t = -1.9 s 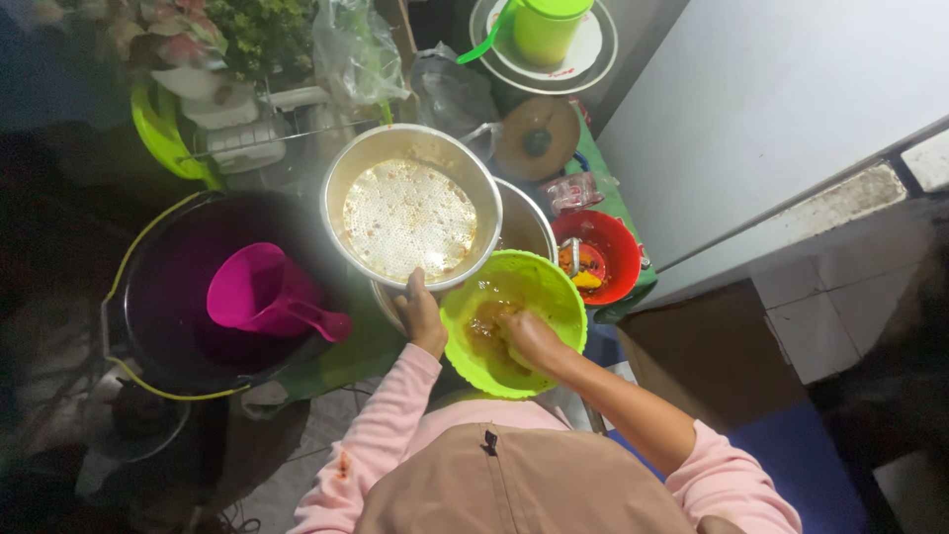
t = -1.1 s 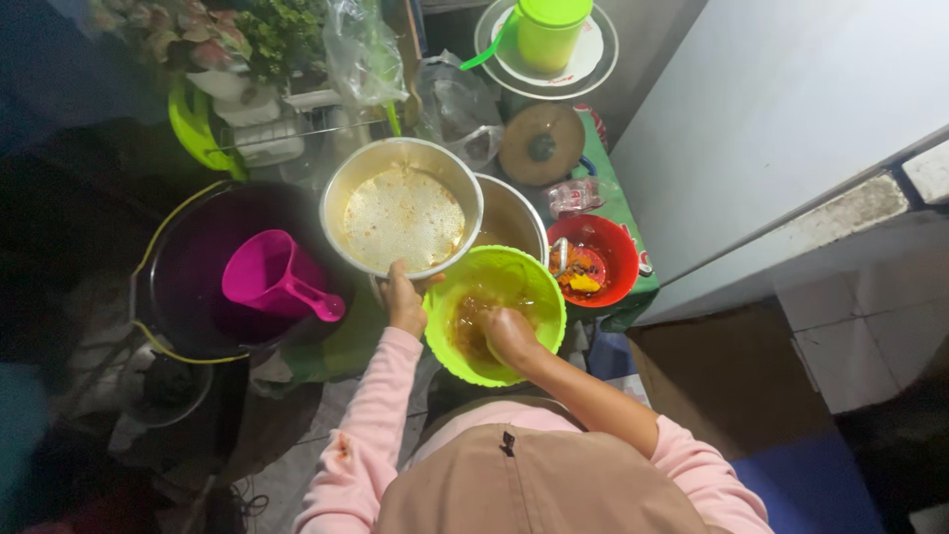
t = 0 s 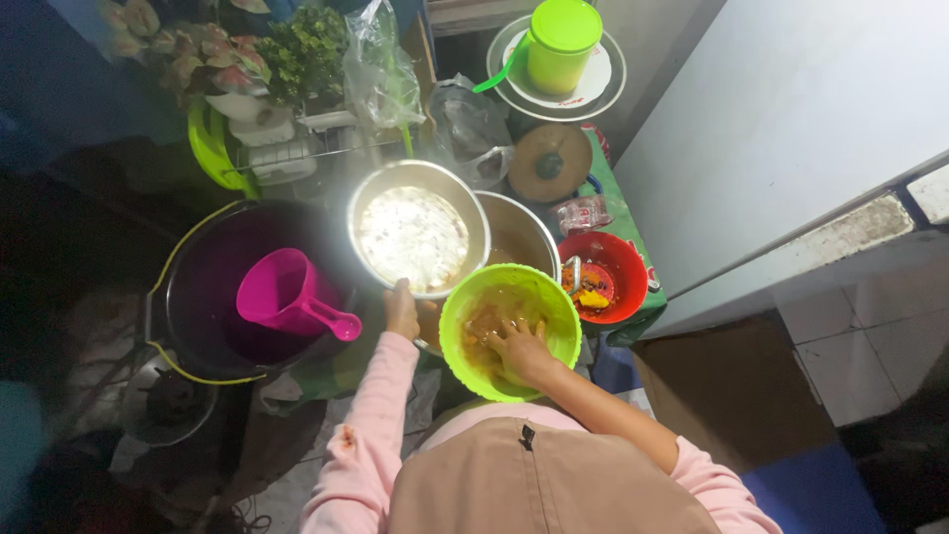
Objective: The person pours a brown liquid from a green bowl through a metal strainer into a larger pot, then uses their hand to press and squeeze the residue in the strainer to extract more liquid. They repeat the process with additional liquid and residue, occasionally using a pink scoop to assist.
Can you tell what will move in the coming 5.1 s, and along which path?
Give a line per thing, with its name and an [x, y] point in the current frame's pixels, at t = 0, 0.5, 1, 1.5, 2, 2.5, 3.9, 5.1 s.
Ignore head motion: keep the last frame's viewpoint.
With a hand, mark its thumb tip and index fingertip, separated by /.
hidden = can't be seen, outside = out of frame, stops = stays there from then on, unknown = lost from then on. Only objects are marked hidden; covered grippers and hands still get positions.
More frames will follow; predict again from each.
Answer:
round metal strainer: [418, 228] [452, 251] [429, 228] [454, 213] stops
left hand: [405, 275]/[414, 283] [439, 300]/[446, 311] [422, 282]/[427, 288] [444, 264]/[447, 271] stops
right hand: [496, 373]/[484, 335] [502, 351]/[496, 345] [496, 367]/[488, 344] [496, 365]/[488, 340] [481, 350]/[484, 308] [479, 369]/[474, 340] [488, 371]/[483, 328] [512, 337]/[504, 325]

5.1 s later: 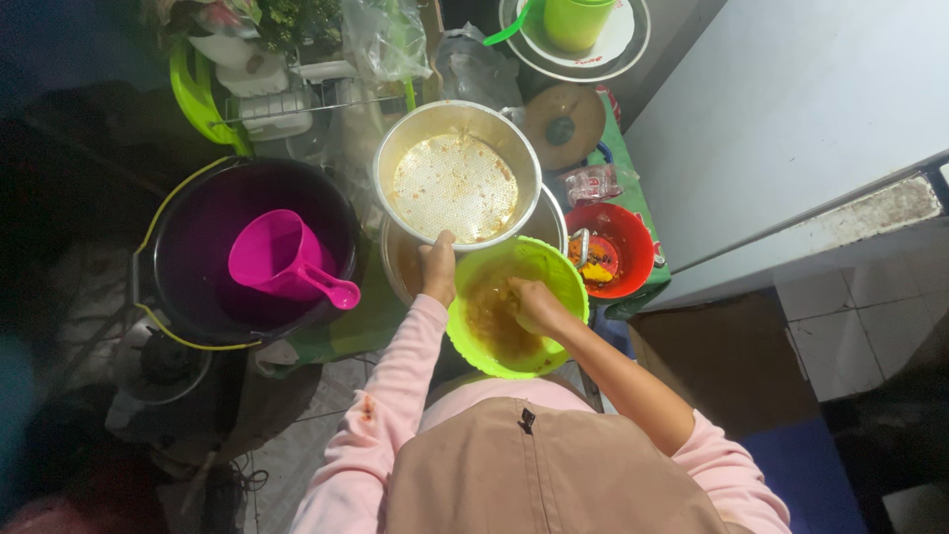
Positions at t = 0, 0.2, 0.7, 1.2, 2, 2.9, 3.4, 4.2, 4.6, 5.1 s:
right hand: [515, 308]/[507, 296] [512, 306]/[512, 296] [497, 329]/[481, 301] [558, 350]/[550, 353] [485, 341]/[474, 316] [498, 322]/[492, 321] [504, 303]/[510, 304] [514, 300]/[504, 292] [507, 296]/[500, 284] [472, 318]/[482, 280]

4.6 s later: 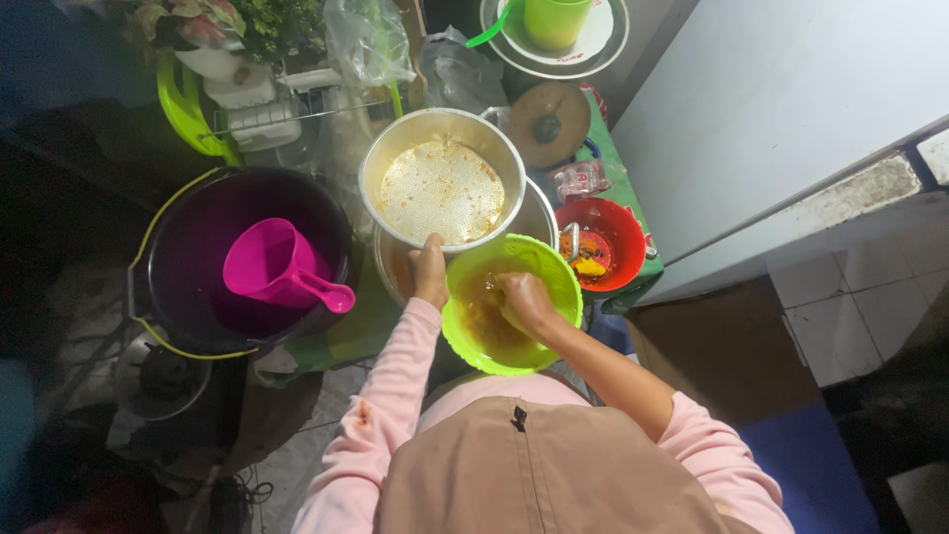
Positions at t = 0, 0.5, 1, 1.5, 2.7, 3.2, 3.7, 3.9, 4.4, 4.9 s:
right hand: [501, 294]/[494, 283] [467, 318]/[476, 280] [508, 351]/[495, 329] [504, 326]/[497, 322] [482, 307]/[489, 281] [490, 307]/[489, 308] [508, 296]/[495, 284] [507, 298]/[496, 288] [467, 322]/[471, 294] [500, 348]/[495, 332]

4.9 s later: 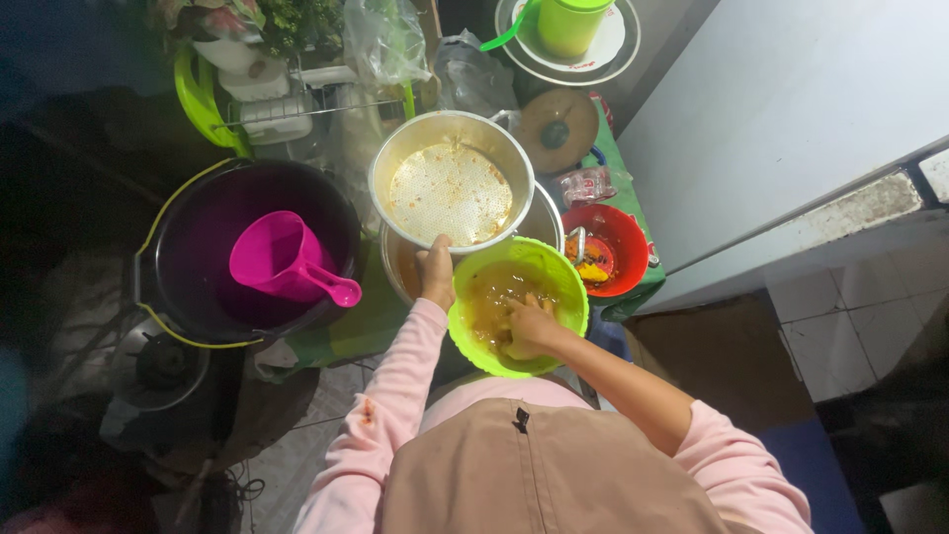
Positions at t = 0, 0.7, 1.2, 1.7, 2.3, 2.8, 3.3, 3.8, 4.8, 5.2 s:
right hand: [503, 349]/[498, 333] [508, 327]/[501, 323] [505, 305]/[500, 292] [505, 294]/[506, 294] [505, 293]/[509, 282] [477, 324]/[476, 286] [505, 349]/[494, 326] [517, 344]/[506, 341] [507, 303]/[493, 295] [501, 296]/[482, 279]

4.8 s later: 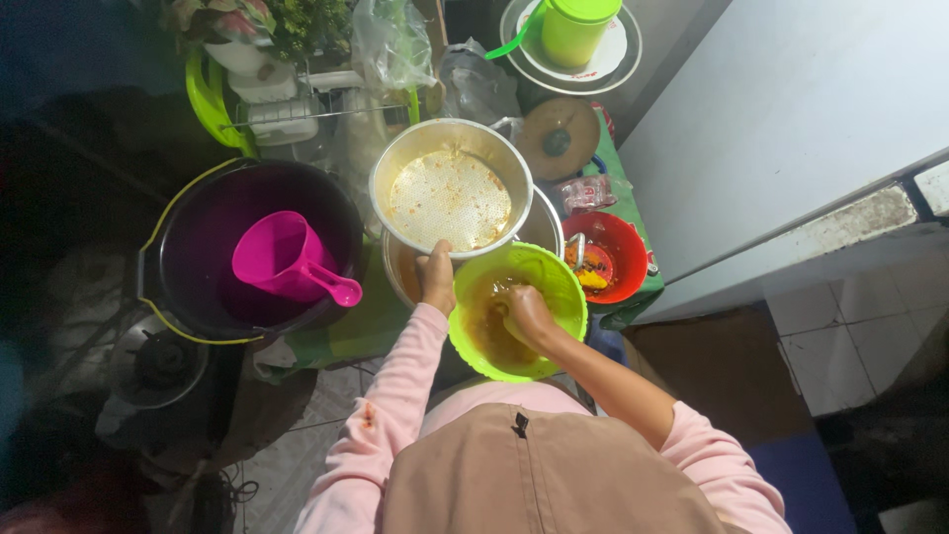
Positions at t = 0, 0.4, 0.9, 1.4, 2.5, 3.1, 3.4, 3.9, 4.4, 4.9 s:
lime green plastic bowl: [517, 311] [517, 311] [517, 311] [517, 311] [517, 311] [517, 311] [517, 311] [514, 309] [528, 302] [581, 275]
left hand: [447, 244]/[454, 251] [447, 245]/[452, 249] [445, 244]/[452, 250] [447, 245]/[452, 250] [446, 245]/[454, 254] [446, 244]/[452, 253] [445, 246]/[451, 249] [444, 245]/[448, 246] [432, 240]/[436, 240] [428, 248]/[428, 242]
right hand: [507, 308]/[493, 300] [501, 301]/[483, 283] [493, 346]/[485, 310] [518, 352]/[498, 346] [483, 336]/[482, 304] [513, 305]/[508, 301] [524, 318]/[511, 290] [548, 274]/[556, 265] [565, 266]/[569, 269] [624, 244]/[628, 252]

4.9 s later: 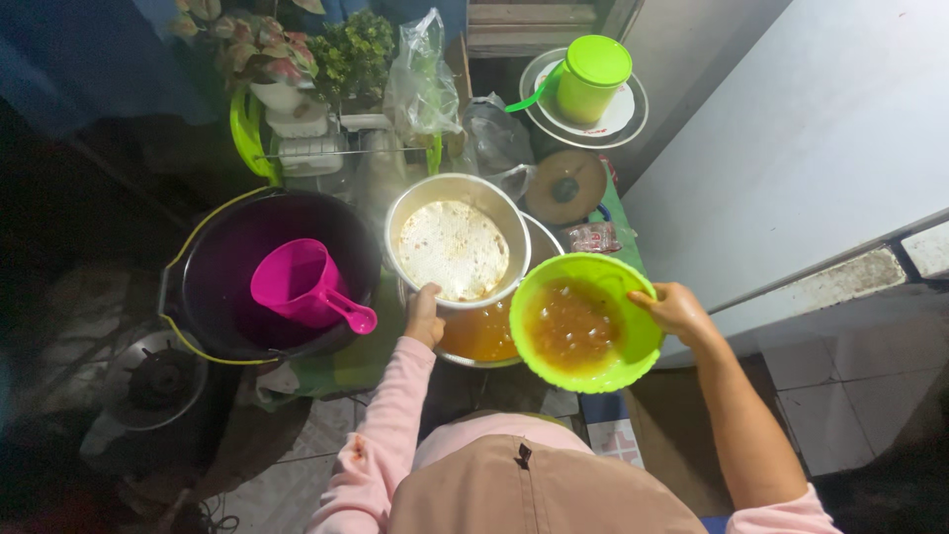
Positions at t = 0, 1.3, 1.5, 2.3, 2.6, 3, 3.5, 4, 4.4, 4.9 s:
round metal strainer: [457, 240] [472, 280] [474, 279] [478, 280] [479, 279] [480, 279] [479, 280] stops
lime green plastic bowl: [586, 322] [594, 256] [594, 254] [593, 252] [592, 252] [589, 251] [587, 251] [583, 248] [578, 246] [569, 243]
left hand: [438, 286]/[437, 279] [444, 325]/[448, 318] [445, 323]/[448, 316] [450, 322]/[453, 317] [450, 322]/[453, 317] [450, 322]/[454, 317] [450, 323]/[453, 318] [449, 322]/[453, 317] [447, 321]/[450, 315] [442, 320]/[445, 313]
right hand: [629, 295]/[633, 303] [647, 247]/[652, 249] [646, 243]/[651, 246] [643, 239]/[650, 239] [642, 237]/[649, 238] [638, 235]/[648, 237] [636, 234]/[646, 238] [630, 229]/[640, 233] [625, 226]/[634, 229] [622, 227]/[626, 225]

